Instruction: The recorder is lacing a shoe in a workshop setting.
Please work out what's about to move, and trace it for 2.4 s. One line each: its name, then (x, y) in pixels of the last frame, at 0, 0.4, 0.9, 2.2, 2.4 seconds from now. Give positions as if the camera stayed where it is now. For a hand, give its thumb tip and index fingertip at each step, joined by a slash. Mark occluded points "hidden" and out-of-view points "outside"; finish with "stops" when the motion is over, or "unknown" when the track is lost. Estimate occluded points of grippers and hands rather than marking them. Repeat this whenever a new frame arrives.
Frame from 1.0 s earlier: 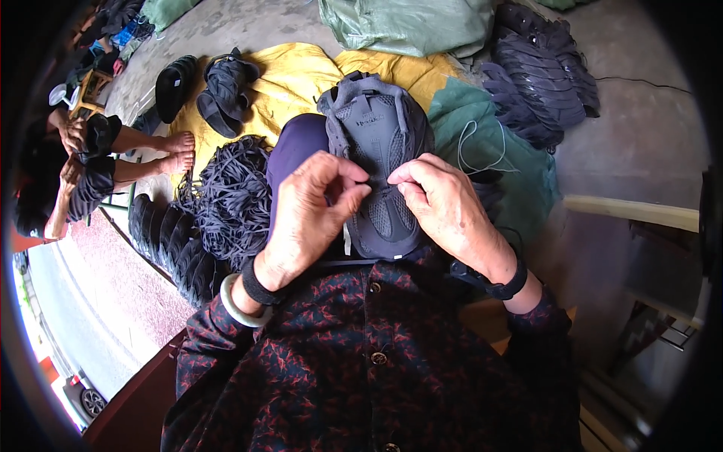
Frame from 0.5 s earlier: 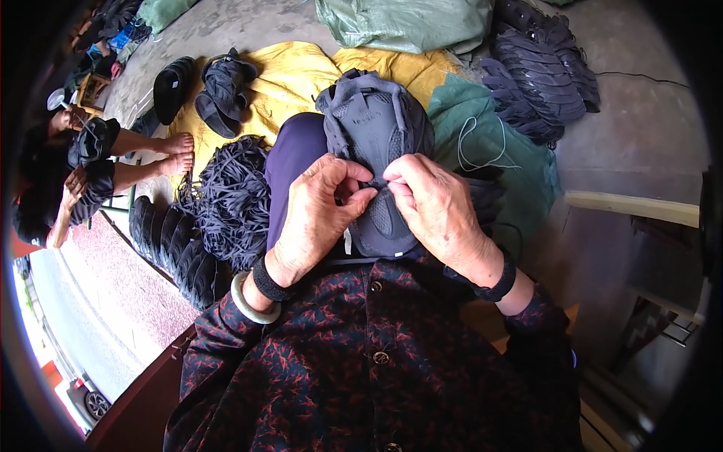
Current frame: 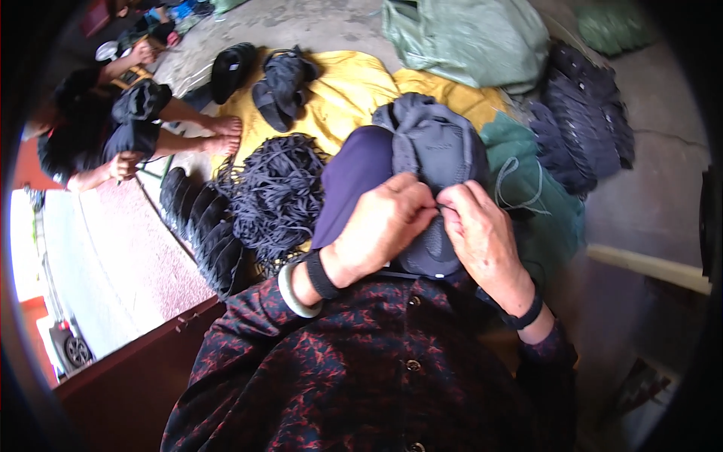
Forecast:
dark gray shoelace: (437, 207) (438, 210) (393, 210) (450, 215) (588, 390)
gray mesh sneaker upper: (438, 175) (439, 180) (442, 187) (442, 197) (442, 197)
left hand: (430, 216)/(428, 207) (415, 213)/(412, 204) (139, 239)/(132, 248) (242, 81)/(206, 86) (56, 157)/(56, 153)
right hand: (451, 214)/(448, 202) (454, 210)/(459, 200) (461, 212)/(469, 206) unknown

